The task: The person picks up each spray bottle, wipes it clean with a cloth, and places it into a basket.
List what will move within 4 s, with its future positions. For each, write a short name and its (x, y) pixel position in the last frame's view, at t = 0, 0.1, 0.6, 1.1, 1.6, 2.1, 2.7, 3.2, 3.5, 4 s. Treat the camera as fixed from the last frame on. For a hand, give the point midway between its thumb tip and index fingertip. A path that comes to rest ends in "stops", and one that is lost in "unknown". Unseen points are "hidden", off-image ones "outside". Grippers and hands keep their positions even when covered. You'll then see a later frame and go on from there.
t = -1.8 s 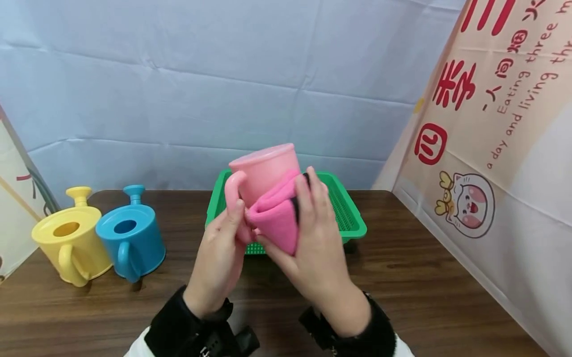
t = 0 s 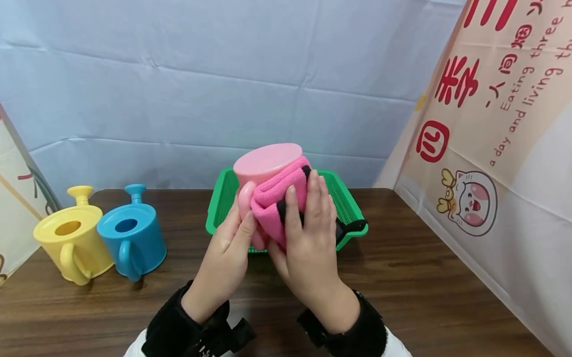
pink watering can: (266, 174) (267, 172) (290, 203) (278, 192) (270, 202) (259, 185) (266, 184) (269, 188) (281, 187) (316, 205)
pink cloth with black trim: (279, 201) (283, 199) (336, 198) (304, 193) (299, 196) (292, 198) (321, 193) (321, 196) (332, 190) (342, 190)
left hand: (268, 197) (275, 205) (282, 212) (288, 218) (281, 221) (253, 198) (258, 198) (262, 204) (272, 212) (292, 229)
right hand: (285, 208) (296, 200) (334, 182) (320, 189) (308, 190) (301, 208) (319, 190) (319, 194) (334, 188) (347, 185)

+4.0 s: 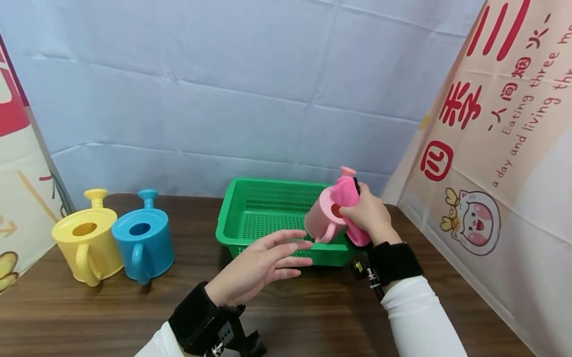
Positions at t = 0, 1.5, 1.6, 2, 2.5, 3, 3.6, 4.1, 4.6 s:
pink watering can: (324, 216) (346, 216) stops
pink cloth with black trim: (349, 202) (363, 188) (359, 187) (294, 195) (329, 198) (307, 200) (310, 201) (328, 204) (277, 202)
blue watering can: (144, 243) (164, 210) (173, 198) (275, 180) (287, 204) (279, 196) (275, 204) (287, 210) (261, 184)
left hand: (304, 237) (164, 228) (171, 221) (272, 217) (285, 225) (287, 229) (279, 220) (284, 225) (270, 222)
right hand: (354, 198) (369, 177) (364, 178) (305, 194) (329, 190) (322, 194) (316, 196) (329, 196) (293, 208)

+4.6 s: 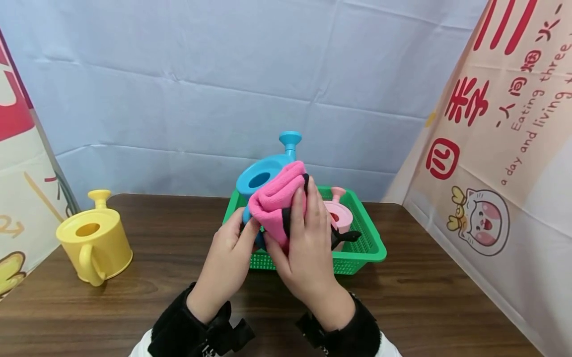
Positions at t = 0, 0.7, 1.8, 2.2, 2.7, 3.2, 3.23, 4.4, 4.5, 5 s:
pink cloth with black trim: (277, 201) (341, 202) (315, 202) (343, 202) (300, 199) (294, 202) (295, 202) (334, 204) (313, 206) (295, 208)
blue watering can: (261, 183) (295, 212) (280, 202) (299, 213) (269, 192) (272, 187) (273, 188) (286, 210) (274, 204) (271, 191)
left hand: (271, 222) (291, 230) (292, 228) (297, 240) (285, 228) (289, 236) (289, 236) (286, 241) (282, 236) (286, 237)
right hand: (294, 208) (340, 195) (325, 195) (346, 189) (313, 201) (305, 207) (306, 206) (326, 207) (315, 209) (309, 212)

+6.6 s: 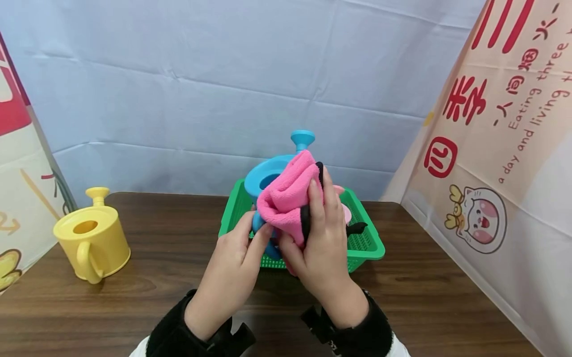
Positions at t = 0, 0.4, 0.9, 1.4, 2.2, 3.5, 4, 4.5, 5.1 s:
pink cloth with black trim: (288, 198) (335, 198) (311, 199) (281, 205) (308, 203) (326, 199) (278, 209) (341, 199) (293, 199)
blue watering can: (265, 182) (286, 208) (270, 197) (263, 182) (270, 199) (278, 202) (262, 176) (285, 205) (257, 179)
left hand: (280, 225) (287, 232) (275, 225) (274, 225) (281, 223) (270, 220) (269, 220) (274, 221) (265, 214)
right hand: (303, 203) (335, 205) (308, 204) (291, 211) (317, 195) (332, 192) (288, 215) (343, 201) (302, 202)

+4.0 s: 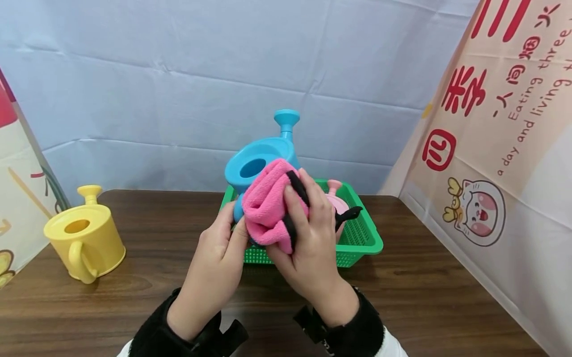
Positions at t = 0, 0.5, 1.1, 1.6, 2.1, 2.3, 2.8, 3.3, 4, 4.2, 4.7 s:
pink cloth with black trim: (271, 203) (338, 193) (286, 192) (273, 199) (340, 191) (339, 194) (324, 194) (268, 203) (297, 193) (321, 191) (336, 189)
blue watering can: (255, 169) (279, 199) (250, 173) (249, 168) (284, 194) (286, 198) (274, 194) (252, 170) (265, 183) (277, 197) (289, 204)
left hand: (262, 214) (267, 216) (258, 209) (262, 211) (277, 221) (276, 223) (269, 218) (261, 212) (282, 222) (287, 231) (283, 234)
right hand: (281, 209) (339, 195) (296, 196) (286, 204) (340, 201) (338, 201) (321, 205) (281, 208) (307, 189) (318, 186) (330, 188)

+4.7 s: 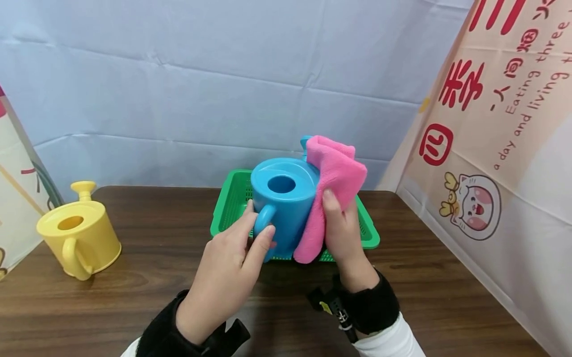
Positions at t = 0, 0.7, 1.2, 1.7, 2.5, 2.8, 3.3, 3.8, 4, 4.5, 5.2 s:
pink cloth with black trim: (333, 186) (288, 193) (335, 184) (311, 185) (309, 191) (327, 189) (276, 191) (289, 194) (319, 193) (330, 190) (297, 210)
blue watering can: (285, 202) (262, 178) (283, 200) (262, 176) (259, 173) (274, 187) (254, 165) (259, 176) (269, 191) (278, 195) (262, 208)
left hand: (279, 232) (273, 235) (276, 214) (259, 206) (263, 214) (267, 225) (264, 213) (267, 225) (272, 228) (271, 214) (264, 248)
right hand: (327, 185) (299, 193) (330, 188) (309, 186) (309, 191) (321, 196) (289, 194) (298, 194) (310, 192) (317, 194) (298, 196)

